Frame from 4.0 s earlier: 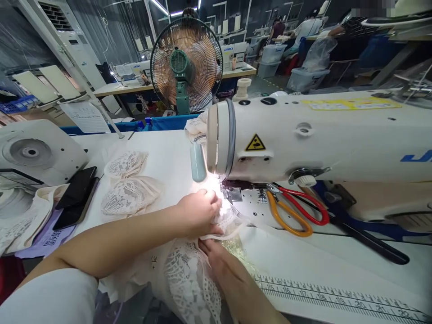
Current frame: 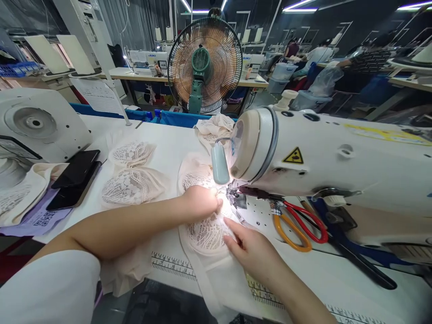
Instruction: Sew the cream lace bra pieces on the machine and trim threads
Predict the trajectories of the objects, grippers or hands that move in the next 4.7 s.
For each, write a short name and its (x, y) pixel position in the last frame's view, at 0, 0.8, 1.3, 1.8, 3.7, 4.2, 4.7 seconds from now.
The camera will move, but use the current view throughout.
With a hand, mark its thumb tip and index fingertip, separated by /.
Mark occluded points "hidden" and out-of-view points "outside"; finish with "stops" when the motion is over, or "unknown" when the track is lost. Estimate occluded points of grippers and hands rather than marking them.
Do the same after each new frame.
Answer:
cream lace bra piece: (204, 209) (206, 206) (206, 207) (210, 207) (211, 186) (213, 181) (213, 175)
left hand: (208, 210)/(215, 205) (209, 206)/(216, 204) (218, 199)/(215, 202) unknown
right hand: (228, 235)/(222, 220) (228, 232)/(223, 221) (230, 233)/(225, 213) (234, 229)/(230, 209) (251, 239)/(231, 210) (270, 268)/(233, 243) (260, 260)/(230, 239)

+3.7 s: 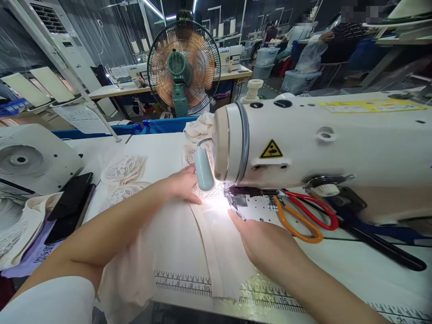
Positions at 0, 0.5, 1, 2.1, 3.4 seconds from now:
cream lace bra piece: (206, 191) (208, 184) (207, 179) (198, 168) hidden
left hand: (201, 204)/(206, 183) (200, 193)/(203, 175) unknown
right hand: (255, 241)/(231, 212) (281, 270)/(238, 247) (269, 261)/(235, 243) (251, 238)/(232, 215) (242, 236)/(230, 219)

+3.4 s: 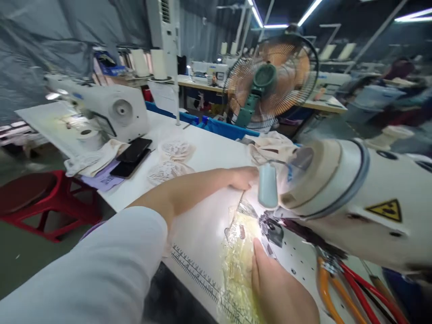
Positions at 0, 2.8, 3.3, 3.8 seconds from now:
cream lace bra piece: (172, 162) hidden (205, 257) (188, 270)

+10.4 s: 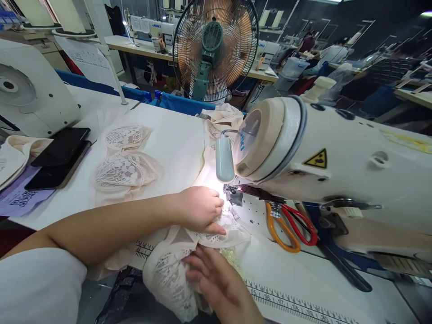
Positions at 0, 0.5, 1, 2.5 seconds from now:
cream lace bra piece: (192, 234) (196, 239) (195, 228) (195, 220)
right hand: (210, 274)/(202, 247) (247, 239)/(238, 237) (236, 234)/(225, 233) (228, 226)/(222, 225)

